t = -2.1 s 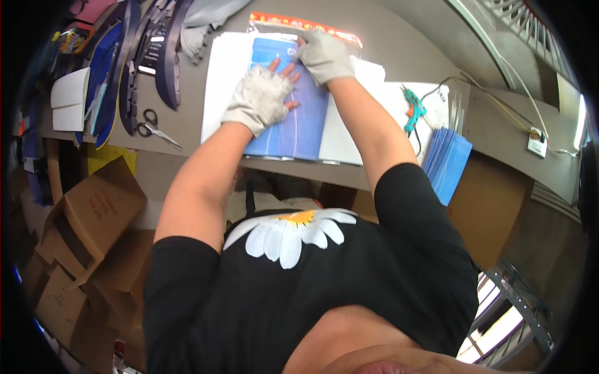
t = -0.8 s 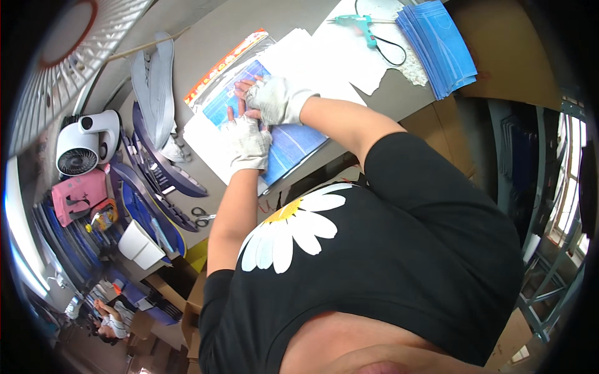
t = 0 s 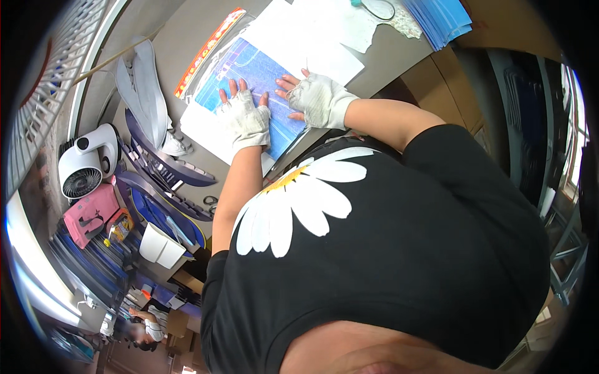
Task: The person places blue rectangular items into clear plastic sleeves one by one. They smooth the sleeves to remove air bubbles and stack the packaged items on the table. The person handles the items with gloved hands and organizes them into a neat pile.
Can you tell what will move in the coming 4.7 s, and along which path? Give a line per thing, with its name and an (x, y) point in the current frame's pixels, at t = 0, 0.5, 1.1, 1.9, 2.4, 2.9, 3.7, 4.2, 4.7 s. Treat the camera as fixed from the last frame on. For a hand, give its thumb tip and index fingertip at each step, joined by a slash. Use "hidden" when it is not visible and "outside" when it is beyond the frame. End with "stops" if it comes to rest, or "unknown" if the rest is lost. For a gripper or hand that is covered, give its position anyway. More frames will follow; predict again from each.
stack of blue denim-print paper pieces: (257, 95) (257, 95) (257, 95) (257, 95) (264, 102) (278, 102) (280, 92) (262, 105) (257, 101)
left hand: (265, 97)/(242, 81) (263, 95)/(239, 79) (267, 98)/(243, 83) (255, 86)/(217, 72) (235, 82)/(212, 66) (231, 96)/(207, 94) (213, 115)/(211, 115) (208, 129)/(211, 123) (207, 133)/(209, 125)
right hand: (294, 113)/(281, 89) (222, 48)/(210, 28) (244, 64)/(235, 42) (331, 133)/(327, 103) (310, 104)/(318, 90) (316, 77)/(313, 68) (312, 44)/(302, 39) (307, 60)/(295, 63) (294, 62)/(287, 70)

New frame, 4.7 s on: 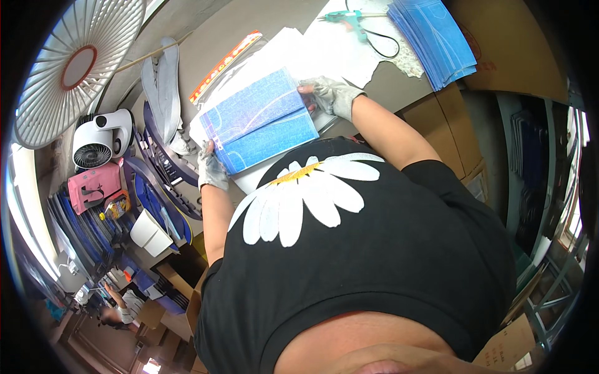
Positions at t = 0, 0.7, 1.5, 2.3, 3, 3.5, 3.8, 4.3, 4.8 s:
stack of blue denim-print paper pieces: (260, 121) (266, 110) (262, 105) (263, 107) (200, 142) (253, 111) (255, 113) (250, 118) (252, 112)
small batch of blue denim-print paper pieces: hidden hidden hidden hidden (286, 79) (285, 61) stops
left hand: (212, 140)/(216, 133) (215, 126)/(218, 119) (214, 124)/(217, 118) (209, 126)/(212, 121) (164, 177)/(168, 166) (206, 132)/(210, 123) (205, 134)/(210, 123) (202, 138)/(207, 129) (204, 133)/(207, 122)
right hand: (297, 90)/(291, 96) (304, 88)/(299, 90) (322, 69)/(326, 73) (321, 62)/(322, 68) (324, 48)/(327, 44) (291, 84)/(290, 96) (292, 85)/(289, 93) (285, 81)/(283, 87) (293, 76)/(289, 80)

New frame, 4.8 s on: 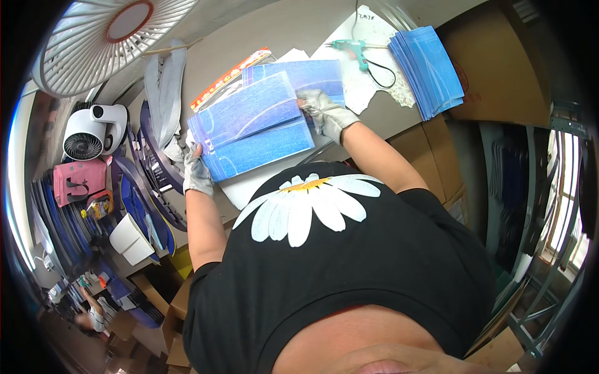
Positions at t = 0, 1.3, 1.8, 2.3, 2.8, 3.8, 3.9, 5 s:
stack of blue denim-print paper pieces: (251, 127) (244, 131) (252, 132) (260, 120) (251, 128) (266, 119) (267, 119) (221, 149)
left hand: (200, 144)/(203, 133) (196, 142)/(202, 134) (198, 143)/(201, 134) (204, 137)/(210, 129) (209, 145)/(210, 134) (210, 134)/(214, 123) (210, 135)/(213, 124) (173, 135)/(166, 129)
right hand: (295, 97)/(291, 100) (288, 100)/(284, 111) (283, 104)/(278, 103) (300, 93)/(303, 101) (295, 94)/(292, 98) (315, 83)/(313, 78) (315, 85)/(313, 80) (376, 72)/(369, 68)

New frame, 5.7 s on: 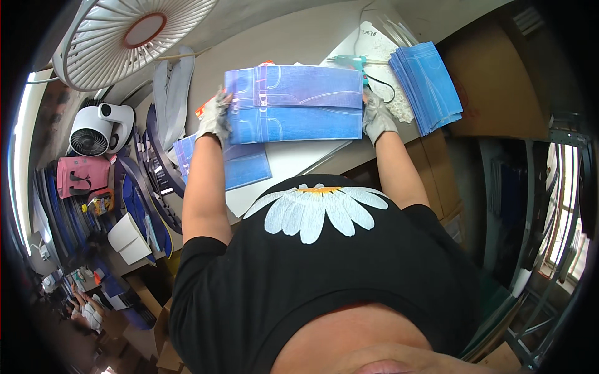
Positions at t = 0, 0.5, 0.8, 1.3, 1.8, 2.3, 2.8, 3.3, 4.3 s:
stack of blue denim-print paper pieces: (230, 161) (230, 161) (230, 161) (230, 161) (216, 163) (172, 178) (237, 145) (269, 128) (253, 126)
small batch of blue denim-print paper pieces: (301, 99) (302, 104) (303, 105) (303, 105) (296, 113) (319, 91) stops
left hand: (223, 92)/(227, 93) (143, 160)/(144, 152) (192, 131)/(195, 123) (209, 112)/(213, 108) (193, 165)/(181, 164) (146, 201)/(148, 192) (202, 150)/(206, 142) (209, 137)/(213, 132) (214, 132)/(219, 124)
right hand: (362, 90)/(355, 88) (354, 83)/(354, 81) (296, 87)/(296, 96) (341, 94)/(341, 92) (335, 100)/(347, 87) (269, 133)/(272, 128) (285, 109)/(278, 113) (309, 100)/(298, 109) (315, 96)/(319, 103)

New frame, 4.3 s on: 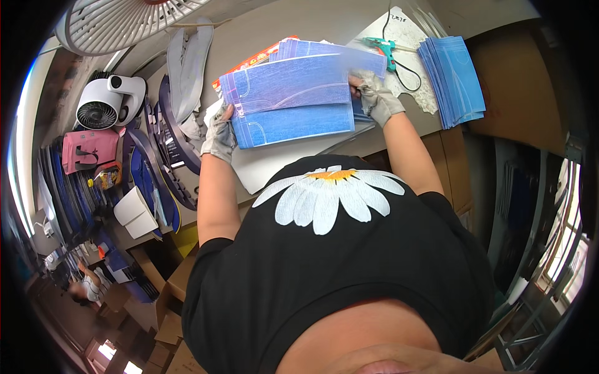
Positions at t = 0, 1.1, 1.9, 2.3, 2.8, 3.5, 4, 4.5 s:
stack of blue denim-print paper pieces: (288, 102) (217, 113) (319, 108) (348, 107) (380, 118) (257, 106) (257, 104) (324, 111)
left hand: (232, 105)/(237, 96) (168, 141)/(169, 129) (221, 107)/(228, 98) (226, 107)/(229, 96) (225, 110)/(231, 99) (194, 116)/(197, 107) (195, 119)/(205, 110) (219, 104)/(228, 97)
right hand: (343, 75)/(347, 83) (384, 75)/(382, 74) (338, 77)/(329, 85) (339, 86)/(333, 91) (326, 90)/(323, 91) (389, 74)/(384, 77) (364, 74)/(365, 70) (332, 84)/(321, 90)

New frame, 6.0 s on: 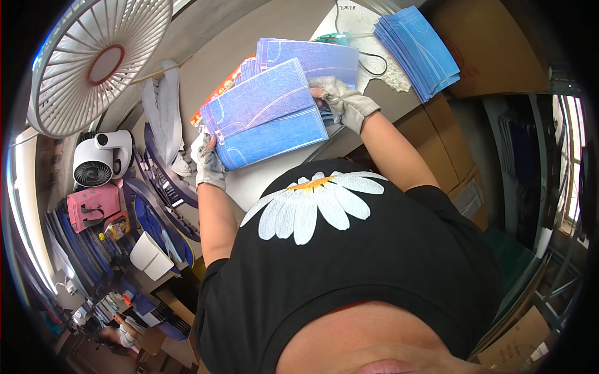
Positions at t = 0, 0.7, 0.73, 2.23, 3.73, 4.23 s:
stack of blue denim-print paper pieces: (265, 114) (262, 114) (266, 114) (309, 85) (281, 98) (283, 119)
small batch of blue denim-print paper pieces: hidden hidden hidden (298, 96) (288, 105) (285, 121)
left hand: (215, 136)/(214, 125) (213, 131)/(214, 125) (214, 131)/(214, 126) (254, 73)/(242, 70) (267, 129)/(247, 122) (259, 134)/(234, 140)
right hand: (300, 92)/(297, 93) (306, 85)/(302, 88) (307, 83)/(302, 85) (344, 41)/(355, 33) (306, 65)/(296, 67) (291, 94)/(289, 76)

